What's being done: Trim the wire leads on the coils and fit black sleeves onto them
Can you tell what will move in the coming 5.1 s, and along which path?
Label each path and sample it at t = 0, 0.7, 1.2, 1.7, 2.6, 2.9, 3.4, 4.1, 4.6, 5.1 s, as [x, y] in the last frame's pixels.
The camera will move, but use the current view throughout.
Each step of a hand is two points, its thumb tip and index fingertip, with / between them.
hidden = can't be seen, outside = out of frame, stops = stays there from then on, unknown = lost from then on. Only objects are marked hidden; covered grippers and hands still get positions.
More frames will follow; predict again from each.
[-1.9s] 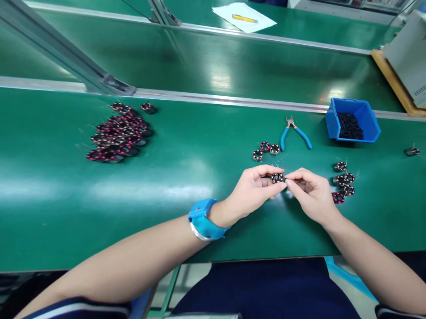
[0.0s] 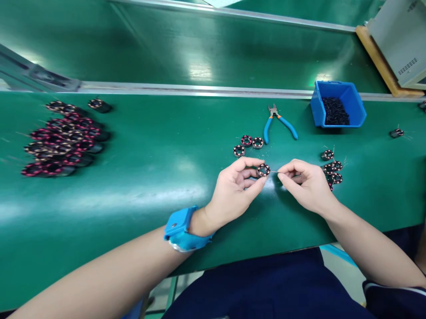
copper-wound ring coil: [264, 169] [263, 169] [266, 174] [269, 178] [217, 140] stops
copper-wound ring coil: [327, 155] [327, 155] [327, 155] [327, 155] [327, 155] [327, 155] [299, 165] [264, 181] stops
left hand: [270, 181]/[264, 166] [270, 182]/[264, 166] [272, 185]/[267, 170] [273, 189]/[271, 179] [221, 144]/[210, 126] [303, 161]/[322, 151] [299, 171]/[302, 165] [269, 189]/[263, 184] stops
right hand: [280, 177]/[278, 180] [280, 176]/[277, 179] [279, 179]/[274, 173] [281, 178]/[277, 183] [327, 115]/[327, 109] [331, 99]/[330, 102] [343, 137]/[339, 143] [276, 171]/[278, 170] [276, 173]/[277, 172] [274, 176]/[277, 173]

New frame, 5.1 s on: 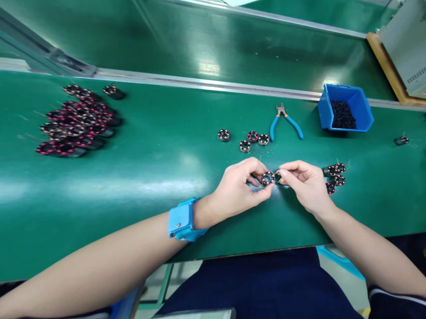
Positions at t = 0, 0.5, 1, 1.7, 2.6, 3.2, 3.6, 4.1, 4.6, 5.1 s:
copper-wound ring coil: [268, 178] [268, 178] [268, 179] [268, 179] [273, 187] [252, 155] stops
pink-wound ring coil: [330, 188] [330, 188] [330, 188] [330, 188] [330, 188] [330, 188] [318, 187] [292, 189] [273, 181] [271, 182]
left hand: [271, 185]/[267, 181] [271, 186]/[267, 181] [271, 187]/[268, 182] [271, 188]/[268, 183] [273, 193]/[272, 190] [286, 189]/[292, 171] [322, 190]/[317, 184] [288, 195]/[297, 188] [277, 184]/[269, 182] [275, 183]/[266, 182]
right hand: [279, 172]/[281, 170] [281, 171]/[283, 169] [280, 174]/[281, 172] [279, 176]/[280, 174] [283, 186]/[276, 189] [385, 159]/[391, 151] [343, 164]/[345, 161] [308, 167]/[309, 163] [285, 171]/[288, 168] [285, 172]/[288, 167]

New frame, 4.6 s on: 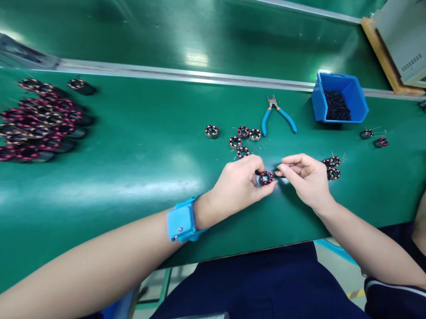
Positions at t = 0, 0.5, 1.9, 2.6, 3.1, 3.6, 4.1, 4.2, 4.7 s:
left hand: [271, 181]/[263, 179] [269, 180]/[259, 179] [269, 182]/[260, 183] [270, 182]/[266, 189] [268, 185]/[265, 195] [271, 184]/[265, 194] [272, 184]/[265, 193] [272, 184]/[264, 193] [273, 185]/[269, 190]
right hand: [279, 168]/[282, 164] [279, 168]/[282, 163] [279, 181]/[268, 180] [281, 186]/[274, 187] [279, 189]/[275, 191] [280, 185]/[277, 189] [279, 187]/[276, 190] [279, 188]/[278, 192] [286, 188]/[286, 198]

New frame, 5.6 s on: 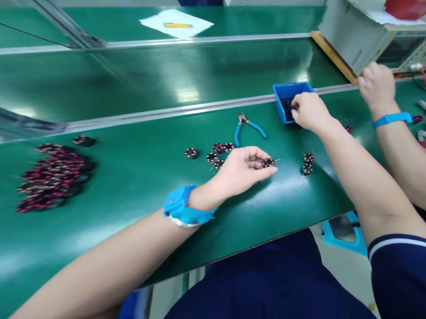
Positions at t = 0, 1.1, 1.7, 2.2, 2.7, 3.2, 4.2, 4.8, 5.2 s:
pink-wound ring coil: hidden [233, 182] [233, 182] [233, 182] [233, 182] [239, 181] [230, 157] stops
copper-wound ring coil: [268, 163] [225, 197] [227, 198] [228, 199] [229, 203] [229, 191] [218, 171] stops
copper-wound ring coil: [308, 158] [308, 158] [308, 158] [308, 158] [308, 158] [308, 158] hidden [274, 186] [256, 192]
left hand: [279, 171]/[270, 163] [238, 205]/[237, 193] [237, 206]/[238, 194] [238, 206]/[237, 193] [239, 211]/[234, 194] [233, 197]/[230, 184] [300, 165]/[310, 162] [274, 194]/[278, 183] [263, 197]/[262, 191]
right hand: [295, 113]/[292, 109] [235, 183]/[242, 185] [236, 186]/[243, 188] [237, 193]/[242, 196] [239, 196]/[235, 202] [250, 177]/[237, 176] [304, 102]/[302, 104] [283, 170]/[283, 169] [279, 196]/[281, 197]

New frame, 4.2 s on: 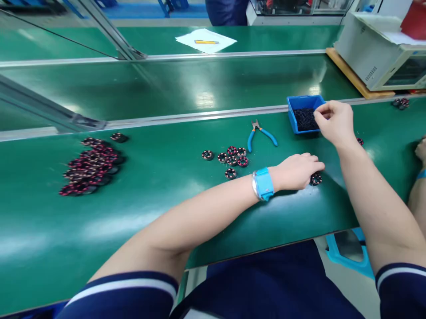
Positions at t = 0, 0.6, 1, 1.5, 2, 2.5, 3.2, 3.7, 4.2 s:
copper-wound ring coil: hidden [283, 193] [265, 196] [262, 195] [262, 196] [263, 197] [266, 199] [264, 197] hidden
left hand: [310, 175]/[319, 172] [282, 201]/[287, 191] [272, 203]/[271, 196] [271, 202]/[266, 199] [271, 202]/[267, 200] [269, 203]/[267, 201] [272, 206]/[269, 204] [271, 201]/[266, 199] [308, 185]/[328, 175]
right hand: [316, 114]/[314, 115] [293, 178]/[293, 177] [287, 203]/[290, 205] [281, 198]/[284, 199] [281, 200]/[284, 200] [279, 201]/[280, 201] [279, 200]/[274, 202] [279, 208]/[267, 197] [307, 124]/[306, 122]

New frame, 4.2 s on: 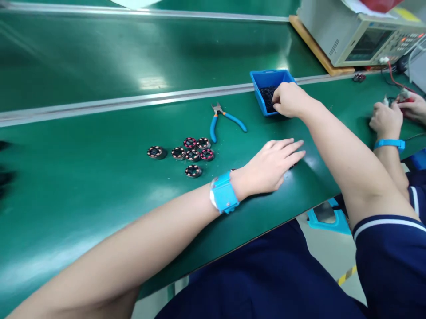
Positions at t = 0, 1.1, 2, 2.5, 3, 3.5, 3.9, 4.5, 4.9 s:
copper-wound ring coil: hidden [242, 198] [243, 194] [244, 197] [238, 176] [226, 161] [217, 150] stops
copper-wound ring coil: [311, 116] [311, 116] [311, 116] [311, 116] [311, 116] [306, 118] [261, 151] [250, 161] [229, 178]
pink-wound ring coil: [324, 121] [324, 121] [324, 121] [324, 121] [324, 121] [312, 122] [261, 188] stops
pink-wound ring coil: [325, 114] [325, 114] [325, 114] [325, 114] [325, 114] [314, 117] [273, 168] stops
left hand: [282, 170]/[301, 157] [250, 203]/[245, 199] [250, 199]/[244, 197] [251, 202]/[248, 199] [243, 181]/[238, 173] [242, 180]/[247, 167] [252, 171]/[250, 148] [256, 166]/[254, 159] [239, 183]/[236, 171]
right hand: [277, 105]/[275, 103] [254, 173]/[259, 167] [254, 190]/[246, 186] [252, 194]/[245, 196] [289, 155]/[296, 134] [297, 125]/[305, 109] [284, 131]/[287, 114] [278, 105]/[276, 100] [261, 109]/[262, 114]

